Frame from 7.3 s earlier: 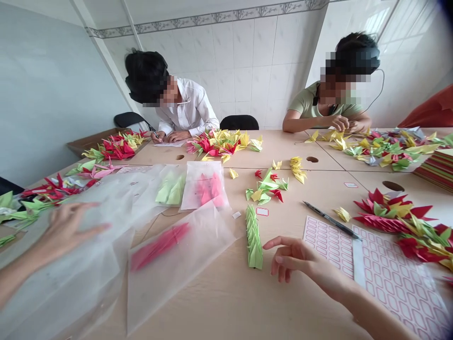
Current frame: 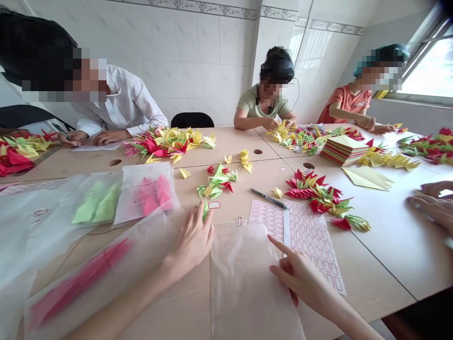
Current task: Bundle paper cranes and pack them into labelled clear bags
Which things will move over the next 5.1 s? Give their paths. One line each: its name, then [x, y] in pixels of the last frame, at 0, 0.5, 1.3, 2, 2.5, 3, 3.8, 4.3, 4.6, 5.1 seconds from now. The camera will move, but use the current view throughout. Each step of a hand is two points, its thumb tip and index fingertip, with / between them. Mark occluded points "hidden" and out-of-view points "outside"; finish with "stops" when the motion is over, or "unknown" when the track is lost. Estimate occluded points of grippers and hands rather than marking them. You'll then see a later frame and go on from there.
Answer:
clear plastic bag with label: [249, 285] [243, 291] [248, 298] [198, 294] [168, 303] stops
black pen: [269, 198] [269, 198] [275, 191] [283, 196] [317, 179] [288, 193] [265, 231] [266, 242] [268, 247] [274, 238]
sheet of red-bordered labels: [312, 241] [312, 241] [312, 241] [312, 241] [313, 243] [289, 249] [227, 268] [228, 278] [227, 281] [223, 276]
left hand: [212, 225]/[214, 210] [234, 251]/[232, 231] [230, 243]/[219, 223] [209, 245]/[232, 224] [302, 235]/[292, 209] [280, 235]/[281, 214] [240, 224]/[240, 218] [249, 233]/[247, 231] [247, 232]/[249, 229] [248, 229]/[252, 228]
right hand: [273, 267]/[267, 237] [269, 201]/[265, 191] [275, 188]/[268, 177] [275, 201]/[278, 196] [305, 173]/[312, 177] [277, 194]/[283, 192] [251, 223]/[258, 227] [254, 231]/[255, 239] [253, 232]/[257, 241] [256, 229]/[261, 231]

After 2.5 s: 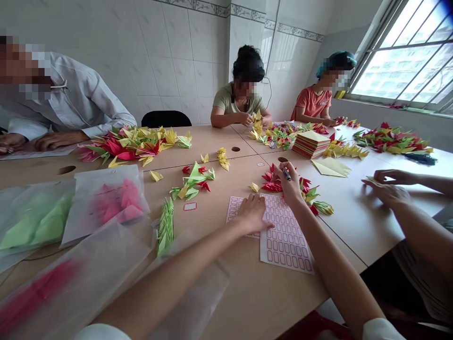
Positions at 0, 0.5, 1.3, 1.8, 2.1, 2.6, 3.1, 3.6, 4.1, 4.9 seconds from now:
black pen: [285, 172] [261, 187] [236, 227] [237, 238] [239, 243] [245, 233] [244, 234] [241, 229] [241, 236] [246, 220]
sheet of red-bordered labels: [285, 232] [264, 241] [192, 274] [193, 284] [194, 287] [190, 283] [196, 284] [196, 279] [194, 284] [195, 268]
left hand: [276, 226]/[267, 202] [256, 229]/[258, 208] [210, 224]/[213, 218] [219, 231]/[219, 230] [219, 231]/[222, 228] [220, 227]/[226, 226] [221, 227]/[230, 224] [220, 224]/[227, 223] [218, 226]/[227, 226] unknown
right hand: [275, 167]/[282, 170] [251, 190]/[257, 187] [223, 221]/[230, 225] [226, 229]/[227, 237] [227, 230]/[229, 238] [229, 227]/[233, 228] [227, 227]/[234, 231] [227, 222]/[232, 226] [226, 226]/[230, 233] [232, 217]/[239, 219]

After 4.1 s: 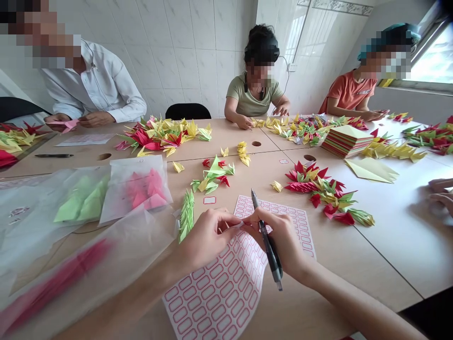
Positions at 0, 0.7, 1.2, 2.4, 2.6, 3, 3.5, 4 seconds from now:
black pen: [267, 240] [272, 222] [278, 217] [283, 207] [291, 199] [330, 177] [259, 230] [257, 225]
sheet of red-bordered labels: [216, 285] [217, 266] [224, 253] [217, 278] [222, 276] [291, 232] [305, 232] [305, 232]
small red-bordered label sticker: hidden hidden hidden [254, 217] [260, 207] [292, 169] [240, 214] [233, 225]
right hand: [249, 227]/[254, 234] [255, 217]/[263, 221] [257, 211]/[265, 214] [256, 217]/[271, 211] [266, 200]/[281, 199] [299, 170]/[314, 173] [251, 226]/[251, 236] [241, 221]/[247, 223]

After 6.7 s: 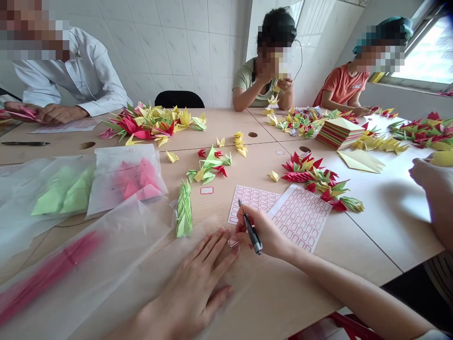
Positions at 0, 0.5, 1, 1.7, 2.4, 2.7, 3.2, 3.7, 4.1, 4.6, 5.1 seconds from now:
black pen: [250, 228] [248, 229] [247, 232] [246, 234] [253, 227] [250, 232] [262, 225] [257, 227] [258, 227] [259, 227] [274, 223]
right hand: [235, 238]/[242, 227] [237, 241]/[241, 230] [237, 240]/[241, 231] [240, 239]/[240, 233] [243, 231]/[246, 229] [241, 231]/[249, 234] [229, 223]/[234, 225] [233, 235]/[245, 238] [234, 235]/[245, 239] [238, 234]/[246, 237] [242, 207]/[249, 217]

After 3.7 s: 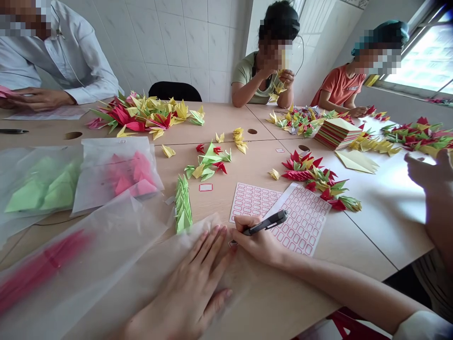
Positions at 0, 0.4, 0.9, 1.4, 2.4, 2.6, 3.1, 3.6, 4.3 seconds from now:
clear plastic bag with label: [176, 286] [176, 286] [176, 286] [175, 286] [166, 248] [173, 242] [175, 237] stops
black pen: [260, 226] [262, 226] [262, 226] [279, 223] [256, 176] [246, 170] [240, 174] [239, 175] [251, 170]
small red-bordered label sticker: [232, 243] [232, 243] [232, 243] [235, 243] [223, 192] stops
left hand: [228, 286]/[240, 244] [228, 286]/[240, 245] [228, 284]/[241, 245] [211, 250]/[212, 225] [204, 188]/[202, 179] [225, 218]/[221, 199] [224, 226]/[227, 207] [224, 226]/[226, 206] [225, 225]/[228, 203]
right hand: [235, 234]/[247, 238] [236, 234]/[248, 238] [240, 233]/[249, 236] [245, 206]/[252, 216] [229, 170]/[233, 173] [221, 171]/[230, 175] [225, 184]/[234, 184] [226, 185]/[233, 184] [226, 169]/[234, 175]

